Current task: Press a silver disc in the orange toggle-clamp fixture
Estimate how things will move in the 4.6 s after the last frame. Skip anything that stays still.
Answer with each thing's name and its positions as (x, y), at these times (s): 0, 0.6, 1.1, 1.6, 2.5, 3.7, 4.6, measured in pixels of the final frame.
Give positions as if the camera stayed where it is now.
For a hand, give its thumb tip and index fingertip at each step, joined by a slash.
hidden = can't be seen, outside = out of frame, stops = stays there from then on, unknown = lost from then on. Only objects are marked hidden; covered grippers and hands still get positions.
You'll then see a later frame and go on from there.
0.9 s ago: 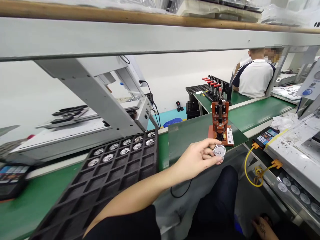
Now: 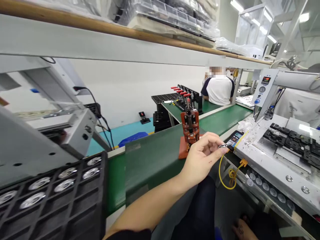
silver disc: (225, 145) (240, 166) (251, 178) (253, 180) (256, 183) (251, 176) (251, 177)
left hand: (229, 149)/(222, 149) (244, 168)/(234, 164) (257, 184)/(247, 176) (250, 179)/(245, 175) (255, 186)/(247, 183) (254, 181)/(247, 174) (253, 184)/(250, 171)

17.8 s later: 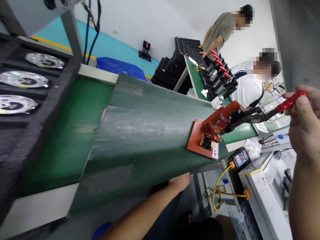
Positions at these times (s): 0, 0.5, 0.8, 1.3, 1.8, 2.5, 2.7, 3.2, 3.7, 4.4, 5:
red-handled toggle-clamp lever: (290, 102) (287, 97) (290, 100) (290, 119) (281, 126) (272, 131) (272, 131) (255, 134) (253, 134) (245, 130) (246, 130)
right hand: (297, 99)/(300, 86) (291, 91)/(289, 83) (295, 97)/(295, 85) (292, 123)/(301, 107) (276, 132)/(297, 120) (265, 139)/(280, 130) (265, 140)/(280, 130) (250, 144)/(258, 138) (245, 145)/(257, 137) (244, 147)/(253, 134) (248, 143)/(254, 133)

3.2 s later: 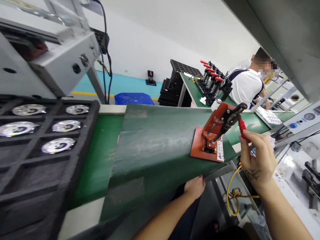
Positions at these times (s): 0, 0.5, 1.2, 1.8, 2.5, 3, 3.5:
red-handled toggle-clamp lever: (243, 129) (242, 129) (242, 127) (243, 127) (249, 129) (264, 96) hidden
right hand: (242, 140)/(243, 133) (239, 141)/(242, 132) (237, 144)/(240, 130) (238, 139)/(241, 128) (246, 140)/(249, 124) (270, 88)/(260, 88) unknown

